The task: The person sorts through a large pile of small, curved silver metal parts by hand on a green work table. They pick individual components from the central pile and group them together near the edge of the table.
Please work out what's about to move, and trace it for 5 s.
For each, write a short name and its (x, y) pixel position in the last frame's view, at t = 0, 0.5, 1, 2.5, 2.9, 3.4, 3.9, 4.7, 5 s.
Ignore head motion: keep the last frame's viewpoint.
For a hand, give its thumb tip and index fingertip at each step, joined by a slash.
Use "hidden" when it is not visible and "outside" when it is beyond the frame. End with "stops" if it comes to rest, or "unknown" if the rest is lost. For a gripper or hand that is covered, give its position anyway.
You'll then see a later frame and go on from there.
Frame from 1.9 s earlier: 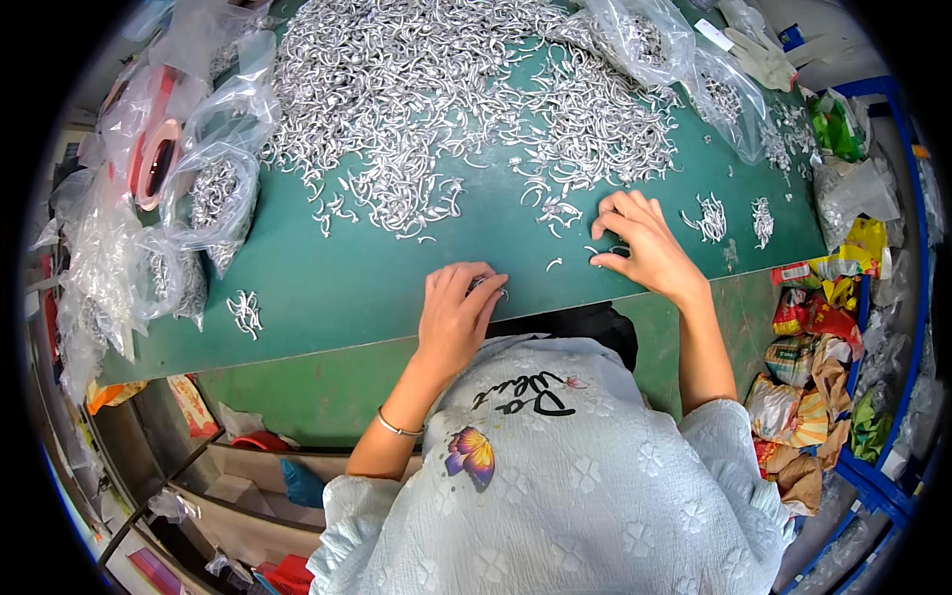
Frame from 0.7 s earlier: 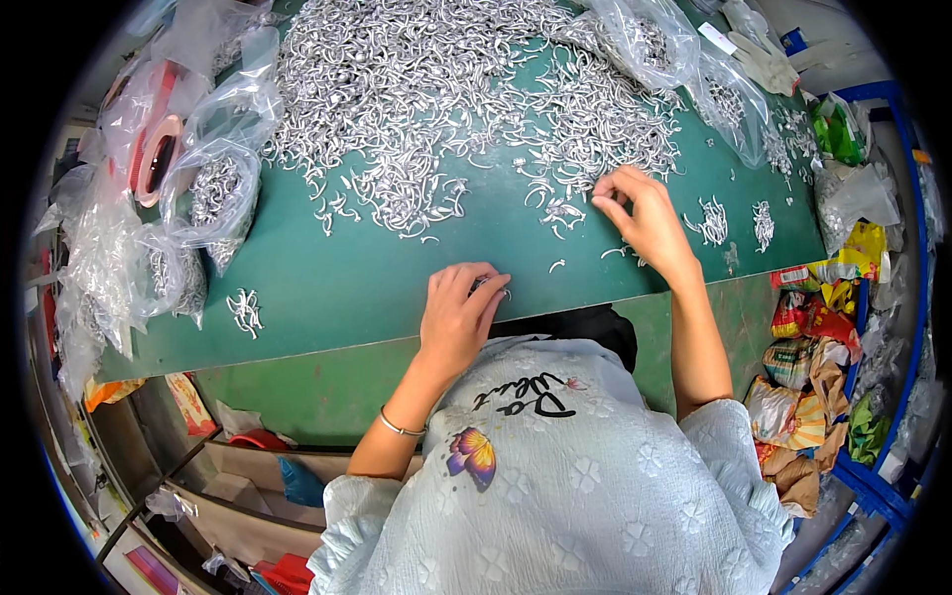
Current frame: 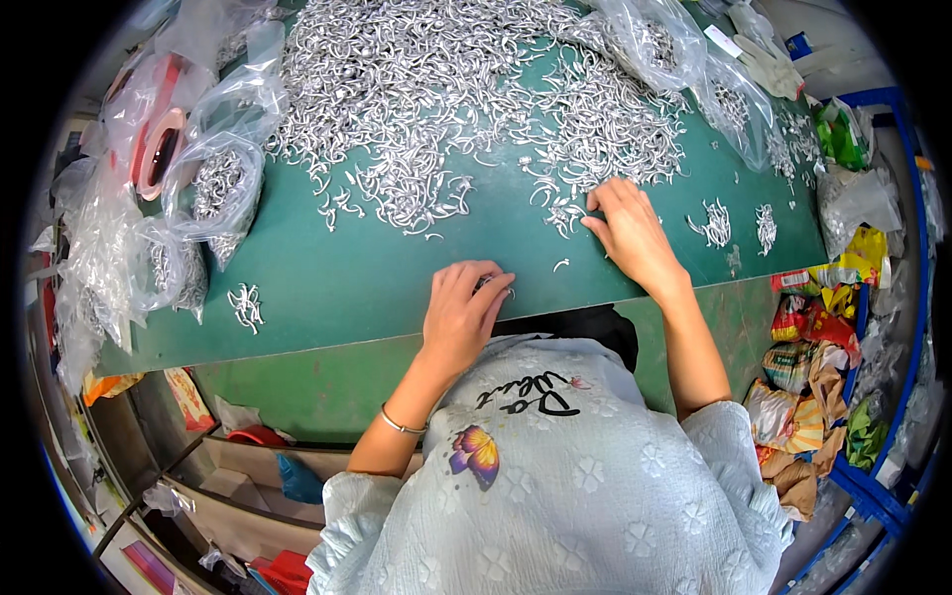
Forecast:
small cluster of curved silver metal parts: (564, 216) (564, 216) (564, 216) (564, 216) (564, 216) (564, 216) (564, 214) (546, 229) (546, 229)
right hand: (588, 216)/(596, 211) (610, 219)/(619, 213) (558, 191)/(568, 188) (510, 259)/(514, 257) (538, 187)/(548, 182) (549, 200)/(550, 192) (565, 224)/(569, 190) (543, 193)/(547, 186) (538, 200)/(545, 190)

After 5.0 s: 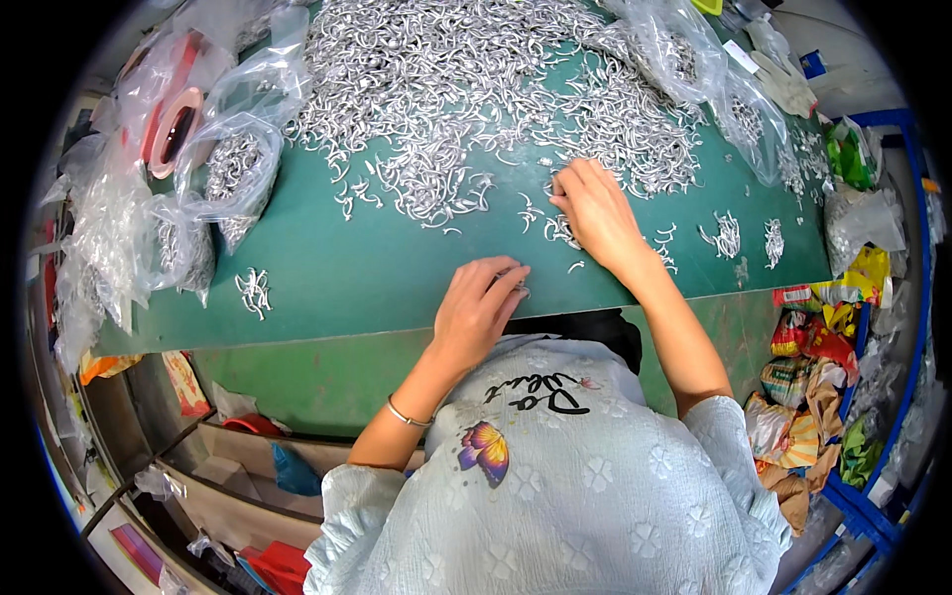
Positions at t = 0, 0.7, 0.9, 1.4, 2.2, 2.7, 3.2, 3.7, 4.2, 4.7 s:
right hand: (555, 202)/(562, 193) (584, 194)/(595, 192) (581, 209)/(592, 201) (566, 201)/(570, 196) (549, 196)/(550, 191) (578, 181)/(579, 173) (573, 186)/(580, 184) (525, 222)/(529, 217) (544, 192)/(549, 183) (554, 206)/(557, 195)

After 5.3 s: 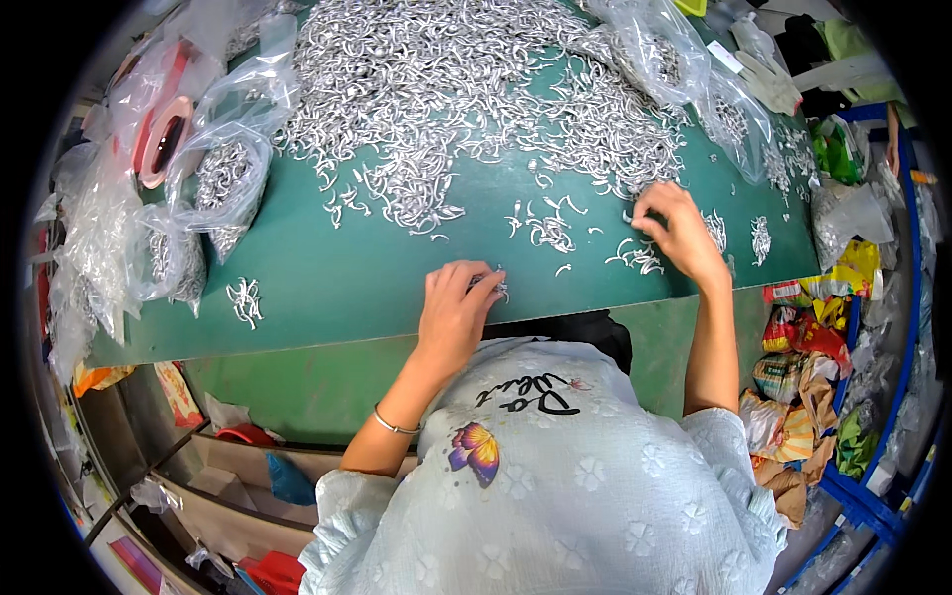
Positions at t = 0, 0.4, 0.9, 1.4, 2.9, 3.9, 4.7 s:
left hand: (492, 298)/(503, 274) (487, 298)/(497, 275) (480, 302)/(484, 279) (454, 302)/(457, 280) (441, 300)/(437, 279) (426, 289)/(420, 268) (429, 289)/(425, 268)
right hand: (636, 225)/(644, 218) (642, 235)/(639, 224) (464, 232)/(457, 192) (509, 212)/(512, 200) (494, 182)/(482, 169) (490, 221)/(482, 209) (485, 225)/(488, 211)

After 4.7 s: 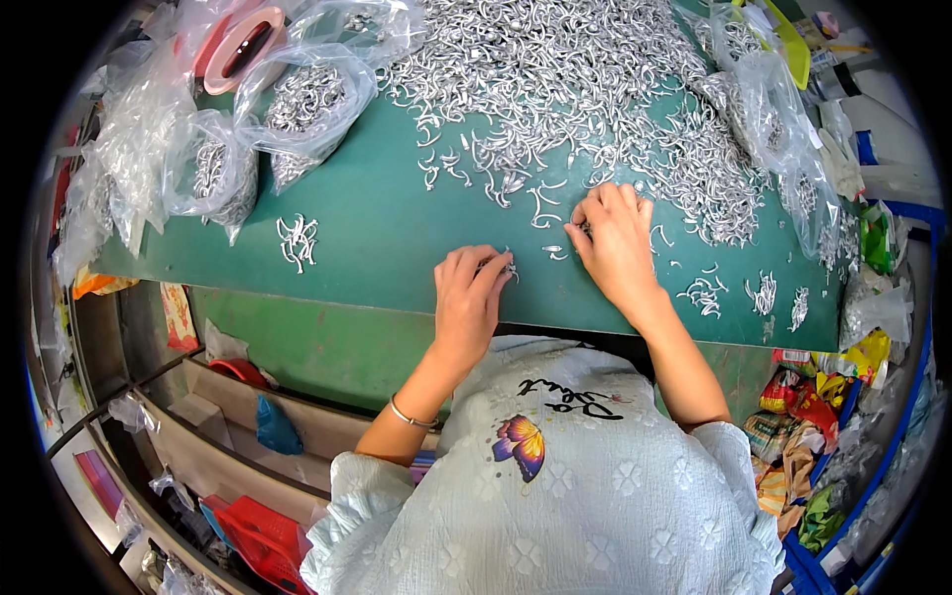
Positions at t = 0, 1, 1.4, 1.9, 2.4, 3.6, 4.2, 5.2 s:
curved silver metal part: hidden hidden (567, 257) (561, 266) (574, 276) hidden (567, 290) hidden
left hand: (502, 276)/(507, 255) (499, 276)/(503, 247) (501, 275)/(502, 247) (558, 293)/(569, 270) (561, 301)/(574, 287) (563, 312)/(577, 292) (564, 307)/(566, 272) (567, 309)/(580, 292)
right hand: (572, 228)/(580, 215) (650, 220)/(646, 209) (589, 257)/(587, 248) (571, 213)/(574, 209) (561, 228)/(565, 215) (549, 199)/(555, 186) (580, 260)/(574, 248) (668, 203)/(677, 175)

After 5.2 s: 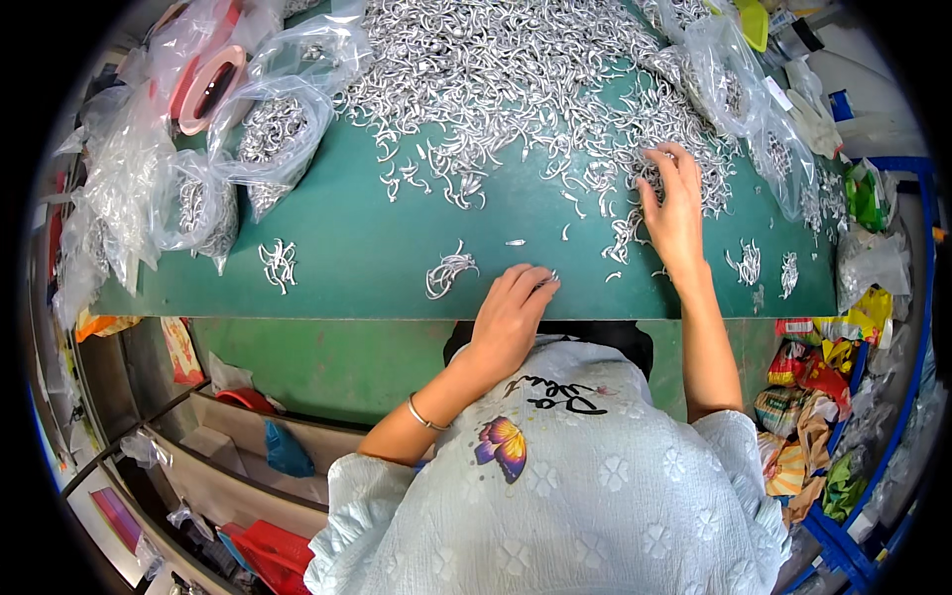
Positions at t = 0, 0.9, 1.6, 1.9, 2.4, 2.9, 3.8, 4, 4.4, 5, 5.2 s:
curved silver metal part: hidden (596, 182) (523, 248) (530, 248) (487, 269) hidden hidden hidden hidden hidden hidden
curved silver metal part: hidden hidden hidden hidden hidden hidden hidden hidden hidden (523, 245) (530, 268)
left hand: (544, 303)/(554, 283) (544, 304)/(556, 288) (525, 290)/(522, 267) (529, 263)/(529, 242) (491, 277)/(488, 261) (504, 280)/(494, 272) (482, 265)/(481, 258) (479, 260)/(477, 249) (527, 285)/(531, 263) (524, 290)/(530, 262) (523, 278)/(528, 252)
right hand: (634, 184)/(639, 155) (592, 189)/(594, 174) (546, 215)/(546, 204) (568, 177)/(573, 170) (526, 273)/(521, 266) (517, 196)/(516, 184) (531, 212)/(531, 199) (524, 241)/(527, 228) (500, 173)/(505, 160) (537, 234)/(536, 229) (535, 204)/(537, 193)

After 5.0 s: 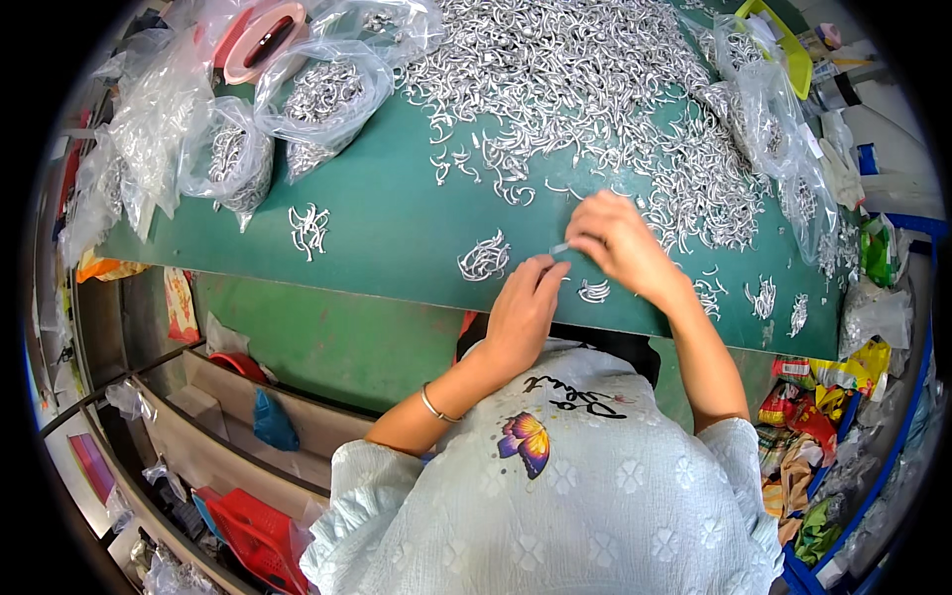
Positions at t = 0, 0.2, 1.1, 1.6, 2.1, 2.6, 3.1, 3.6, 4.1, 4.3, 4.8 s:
curved silver metal part: (559, 248) (563, 272) hidden hidden hidden hidden hidden hidden hidden hidden hidden
curved silver metal part: (555, 187) (555, 187) (550, 182) (568, 268) (575, 280) (577, 280) hidden hidden hidden hidden hidden
curved silver metal part: hidden hidden hidden hidden (604, 242) (604, 242) (604, 242) (604, 242) (604, 242) (605, 243) (511, 264)
left hand: (553, 293)/(564, 266) (554, 281)/(564, 256) (556, 289)/(564, 261) (555, 292)/(563, 273) (558, 297)/(569, 287) (556, 296)/(568, 287) (550, 292)/(563, 280) (550, 285)/(561, 270) (548, 286)/(559, 272) (549, 286)/(558, 271) (500, 274)/(501, 248)
right hand: (574, 240)/(575, 235) (576, 210)/(580, 200) (557, 198)/(565, 187) (556, 165)/(558, 150) (606, 172)/(603, 157) (599, 168)/(596, 158) (612, 232)/(614, 227) (605, 278)/(607, 268) (619, 269)/(618, 264) (606, 266)/(610, 259) (530, 265)/(529, 255)

